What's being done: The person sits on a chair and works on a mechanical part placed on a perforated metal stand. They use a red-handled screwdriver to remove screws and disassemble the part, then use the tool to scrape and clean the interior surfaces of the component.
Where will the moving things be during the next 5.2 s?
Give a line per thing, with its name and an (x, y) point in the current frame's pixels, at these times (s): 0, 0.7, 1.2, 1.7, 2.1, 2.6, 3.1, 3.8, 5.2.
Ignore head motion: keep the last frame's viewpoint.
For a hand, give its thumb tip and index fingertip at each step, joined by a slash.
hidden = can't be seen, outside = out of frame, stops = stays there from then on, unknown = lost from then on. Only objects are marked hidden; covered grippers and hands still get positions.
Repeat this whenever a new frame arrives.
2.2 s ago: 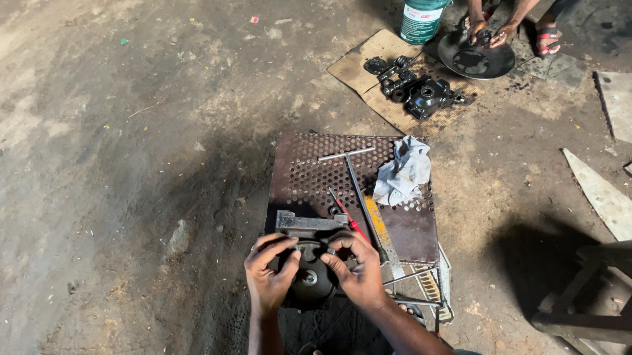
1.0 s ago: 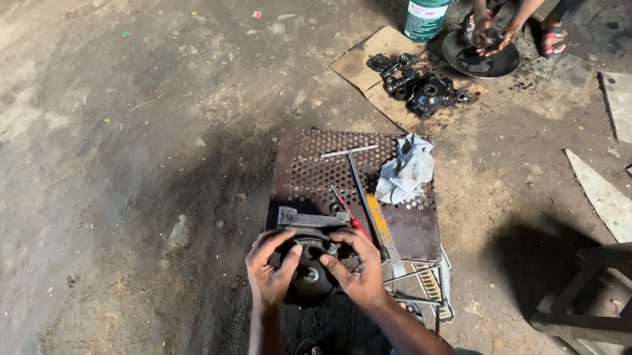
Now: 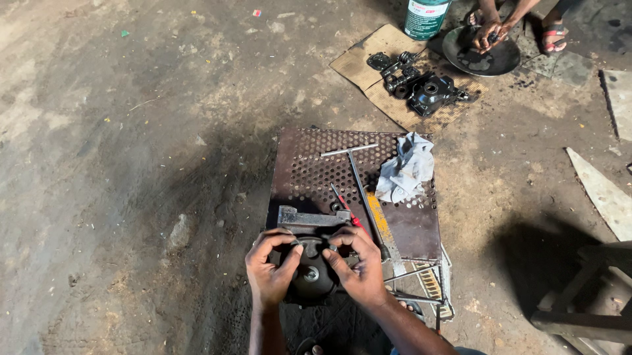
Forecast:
short steel hex bolt: (333, 248) (334, 248) (334, 250) (333, 250) (332, 250) (330, 249) (331, 252) (346, 227) (348, 232)
right hand: (326, 252)/(334, 243) (324, 253)/(331, 241) (329, 256)/(328, 242) (329, 255)/(327, 241) (332, 257)/(326, 244) (330, 255)/(326, 245) (329, 256)/(328, 244) (351, 234)/(350, 221) (356, 230)/(348, 218)

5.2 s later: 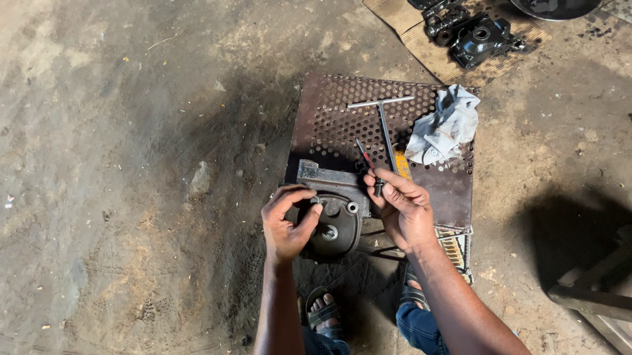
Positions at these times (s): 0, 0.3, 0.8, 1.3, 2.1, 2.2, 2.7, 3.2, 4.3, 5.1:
short steel hex bolt: (315, 200) (315, 200) (315, 202) (317, 202) (314, 202) (315, 200) (314, 200) (313, 202) (306, 196) (357, 197)
left hand: (318, 206)/(313, 192) (317, 207)/(314, 192) (320, 206)/(311, 191) (310, 208)/(313, 194) (317, 208)/(313, 191) (318, 206)/(312, 192) (317, 206)/(312, 193) (319, 206)/(312, 189) (314, 201)/(304, 191) (348, 201)/(353, 193)
right hand: (388, 186)/(379, 172) (388, 185)/(379, 171) (391, 184)/(383, 172) (392, 183)/(385, 173) (391, 183)/(382, 172) (390, 183)/(382, 172) (389, 183)/(382, 172) (389, 183)/(382, 173) (388, 181)/(380, 171) (351, 204)/(356, 189)

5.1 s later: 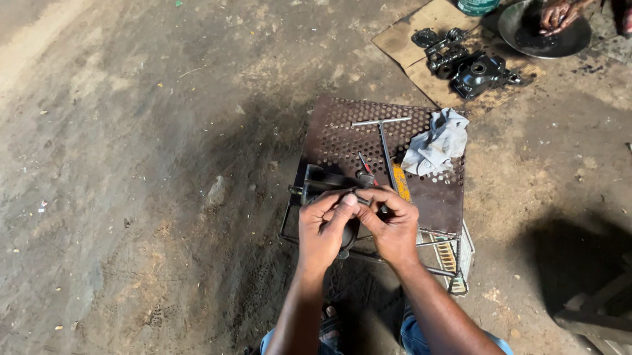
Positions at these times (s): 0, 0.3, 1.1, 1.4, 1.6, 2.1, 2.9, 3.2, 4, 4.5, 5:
short steel hex bolt: hidden hidden hidden (375, 195) (371, 196) (366, 200) (363, 197) (363, 199) (363, 196) (366, 198) (364, 202)
short steel hex bolt: (359, 199) (359, 202) (345, 196) (335, 191) (339, 195) (352, 206) (353, 199) (352, 199) (349, 198) stops
left hand: (351, 201)/(356, 195) (350, 204)/(358, 199) (339, 200)/(344, 187) (331, 199)/(335, 185) (340, 205)/(339, 189) (360, 208)/(354, 197) (353, 203)/(350, 193) (353, 203)/(350, 194) (345, 202)/(348, 190) stops
right hand: (354, 207)/(359, 194) (353, 209)/(359, 197) (384, 196)/(381, 180) (382, 191)/(379, 179) (376, 198)/(374, 180) (371, 206)/(368, 189) (368, 206)/(369, 188) (367, 207)/(368, 190) (374, 201)/(374, 187) (375, 201)/(373, 187) (373, 201)/(367, 189)

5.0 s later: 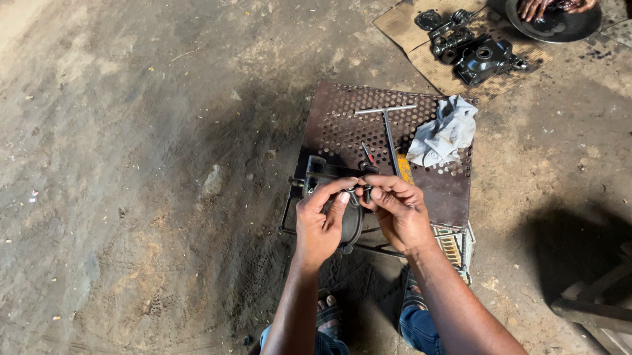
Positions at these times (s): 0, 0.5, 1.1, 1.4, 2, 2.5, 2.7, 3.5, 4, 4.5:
short steel hex bolt: (367, 193) (360, 194) hidden hidden hidden hidden hidden hidden hidden (389, 190)
short steel hex bolt: (351, 193) (353, 193) (362, 187) (375, 182) (373, 183) (376, 182) (383, 182) (383, 181) (386, 181) (386, 175)
left hand: (346, 193)/(351, 181) (346, 189)/(351, 178) (341, 187)/(341, 179) (307, 190)/(307, 184) (322, 243)/(315, 235) (327, 240)/(311, 233) (316, 245)/(311, 239) (321, 244)/(306, 240) (318, 247)/(309, 238) (316, 246)/(309, 240)
right hand: (377, 192)/(371, 179) (371, 193)/(365, 182) (373, 192)/(365, 179) (382, 186)/(375, 175) (379, 185)/(375, 176) (383, 185)/(379, 175) (390, 184)/(385, 174) (390, 184)/(387, 174) (395, 182)/(388, 171) (423, 167)/(384, 159)

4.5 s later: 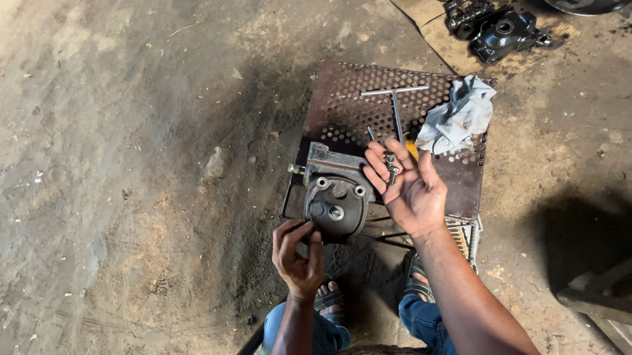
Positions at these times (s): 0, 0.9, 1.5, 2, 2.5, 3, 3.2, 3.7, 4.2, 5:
left hand: (316, 233)/(308, 227) (317, 234)/(307, 227) (321, 232)/(306, 233) (317, 228)/(306, 226) (318, 221)/(307, 222) (327, 216)/(311, 212) stops
right hand: (430, 152)/(388, 142) (404, 164)/(385, 145) (420, 155)/(386, 147) (398, 160)/(385, 154) (392, 156)/(382, 151) (385, 172)/(377, 168) (382, 186)/(375, 183) (356, 221)/(360, 208) (351, 223)/(360, 215) (426, 170)/(426, 164)

